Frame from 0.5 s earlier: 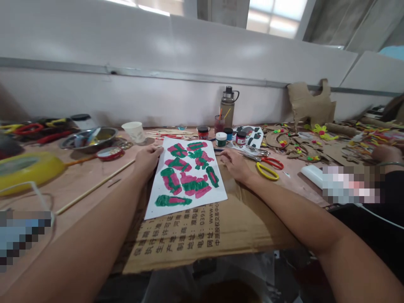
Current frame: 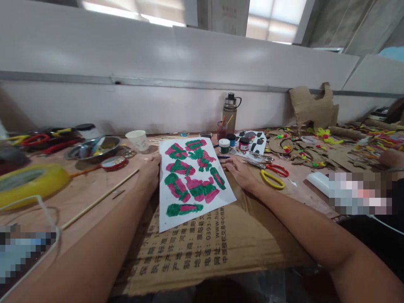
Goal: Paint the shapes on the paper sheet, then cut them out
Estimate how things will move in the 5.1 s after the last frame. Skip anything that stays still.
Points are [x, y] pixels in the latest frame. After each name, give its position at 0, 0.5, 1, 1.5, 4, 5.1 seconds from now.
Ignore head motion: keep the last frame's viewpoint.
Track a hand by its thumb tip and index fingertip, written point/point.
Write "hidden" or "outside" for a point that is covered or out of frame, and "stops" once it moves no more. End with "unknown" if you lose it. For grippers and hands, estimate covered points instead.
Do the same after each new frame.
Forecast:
white paper sheet with green and pink painted shapes: hidden [191, 166] [192, 156] [190, 158] [201, 162] [203, 159]
right hand: [225, 164]/[222, 166] [221, 161]/[217, 160] [228, 168]/[227, 153] [224, 164]/[222, 156] [237, 152]/[237, 154] [240, 147]/[239, 150]

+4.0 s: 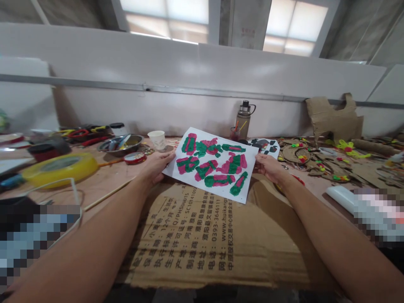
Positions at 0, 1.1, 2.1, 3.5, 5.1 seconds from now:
white paper sheet with green and pink painted shapes: [213, 163] [215, 160] [219, 156] [217, 152] [214, 166]
right hand: [249, 157]/[249, 159] [252, 151]/[252, 154] [254, 147]/[255, 150] [254, 147]/[252, 148] [251, 149]/[246, 152]

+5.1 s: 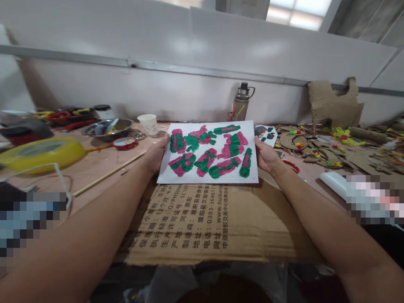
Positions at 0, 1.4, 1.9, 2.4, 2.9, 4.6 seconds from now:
white paper sheet with green and pink painted shapes: [210, 152] [210, 155] [210, 162] [209, 166] [207, 167] hidden
left hand: [171, 135]/[178, 131] [165, 134]/[188, 139] [170, 136]/[189, 141] [177, 140]/[188, 142] [176, 142]/[186, 141] unknown
right hand: [248, 135]/[243, 138] [247, 139]/[244, 141] [247, 142]/[246, 150] [243, 151]/[245, 152] [243, 150]/[245, 150] [245, 154]/[248, 153]

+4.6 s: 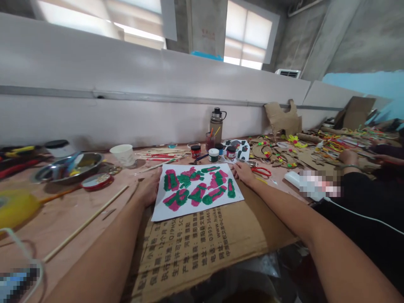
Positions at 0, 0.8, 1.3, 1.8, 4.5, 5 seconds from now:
white paper sheet with green and pink painted shapes: hidden [194, 188] [198, 187] [194, 177] [206, 172] [208, 172]
scissors with red and yellow handles: [258, 172] [252, 175] [250, 175] [256, 168] hidden hidden
right hand: [227, 168]/[229, 166] [254, 176]/[253, 175] [253, 179]/[254, 173] [252, 172]/[250, 160] unknown

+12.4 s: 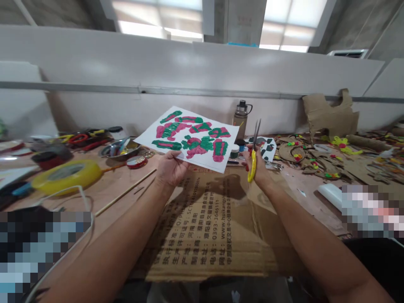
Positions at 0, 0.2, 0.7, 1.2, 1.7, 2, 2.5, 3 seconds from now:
white paper sheet with green and pink painted shapes: [189, 136] [183, 132] [185, 117] [190, 124] [195, 124] [196, 125] [197, 127] [199, 130]
scissors with red and yellow handles: [253, 156] [249, 158] [240, 165] stops
left hand: [182, 151]/[181, 136] [180, 140]/[179, 127] [190, 128]/[186, 114] [197, 133]/[198, 120] [201, 136]/[204, 124] [203, 137]/[206, 125] [204, 138]/[205, 126] [218, 144]/[212, 144]
right hand: [241, 151]/[247, 148] [238, 152]/[241, 153] [225, 162]/[227, 162] [222, 162]/[227, 165] [222, 155]/[224, 163] [223, 153]/[225, 163] [229, 150]/[227, 162] [227, 153]/[231, 167]

